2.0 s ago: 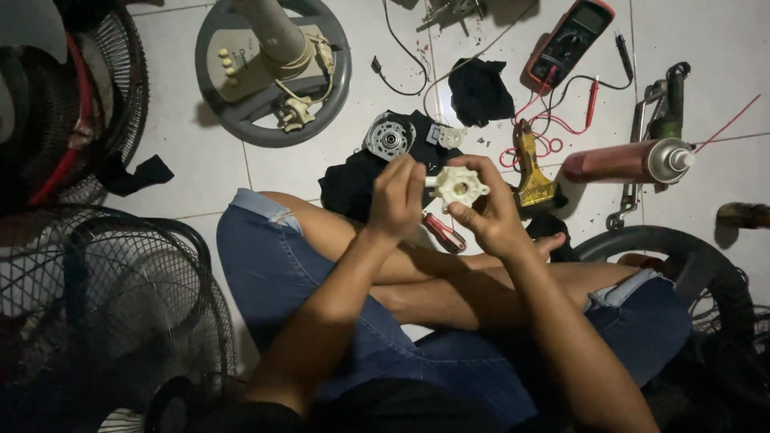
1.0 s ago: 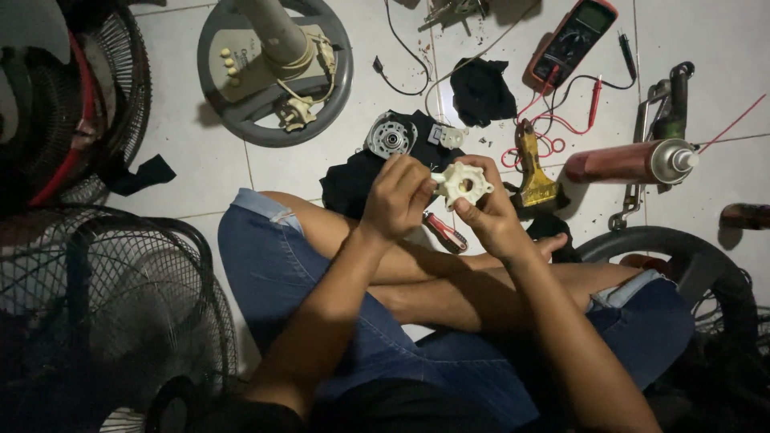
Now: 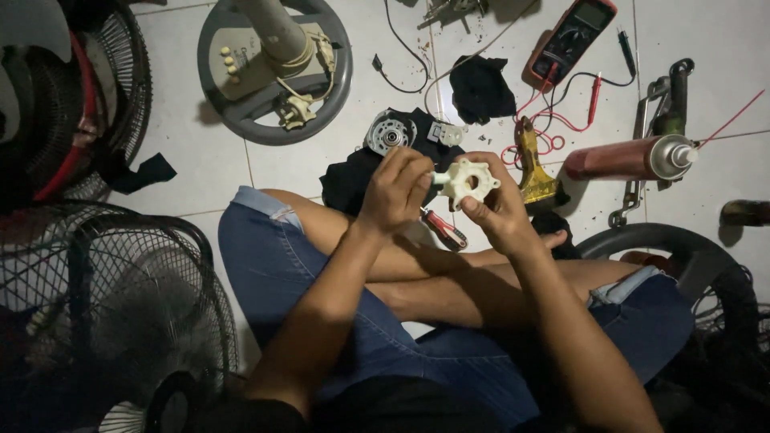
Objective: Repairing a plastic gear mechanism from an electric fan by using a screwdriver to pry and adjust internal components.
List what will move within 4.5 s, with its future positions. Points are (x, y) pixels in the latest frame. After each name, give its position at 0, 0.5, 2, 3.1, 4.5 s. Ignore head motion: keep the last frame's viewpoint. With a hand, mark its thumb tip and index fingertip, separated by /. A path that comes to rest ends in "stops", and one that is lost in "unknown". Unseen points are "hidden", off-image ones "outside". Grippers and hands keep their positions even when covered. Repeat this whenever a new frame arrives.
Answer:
cream plastic gearbox housing: (468, 182) (462, 186) (469, 182) (466, 184) (406, 145)
left hand: (431, 173)/(433, 174) (424, 171)/(429, 180) (431, 182)/(429, 199) (389, 147)/(400, 167) (406, 153)/(395, 131)
right hand: (465, 198)/(462, 159) (459, 201)/(459, 157) (463, 200)/(460, 159) (457, 205)/(459, 160) (491, 150)/(497, 135)

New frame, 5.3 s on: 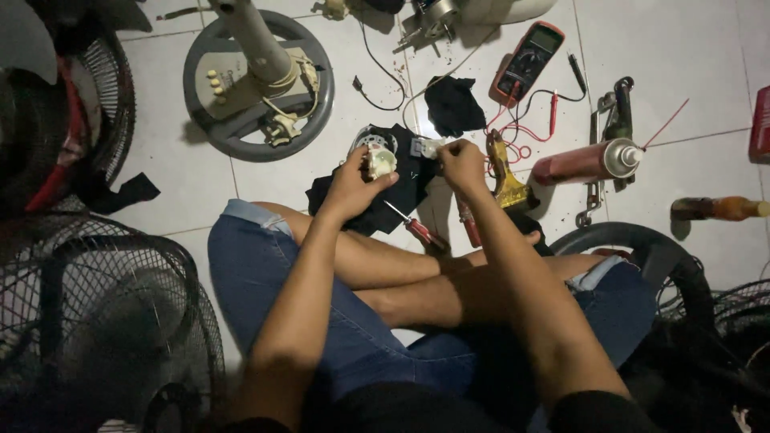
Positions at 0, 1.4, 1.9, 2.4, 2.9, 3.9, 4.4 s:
cream plastic gearbox housing: (380, 162) (414, 164) (418, 159) (416, 161) (412, 161) (418, 185) (415, 200)
small white plastic gearbox cover: (427, 148) (427, 166) (438, 159) (426, 162) (427, 165) (434, 199) (427, 216)
left hand: (401, 177)/(376, 148) (413, 183)/(412, 141) (417, 180)/(409, 139) (418, 183)/(409, 138) (413, 178)/(407, 136) (424, 209)/(411, 154) (419, 226)/(410, 170)
right hand: (442, 152)/(444, 151) (429, 179)/(435, 181) (442, 174)/(447, 176) (429, 177)/(437, 180) (429, 176)/(437, 181) (444, 195)/(443, 176) (437, 209)/(437, 195)

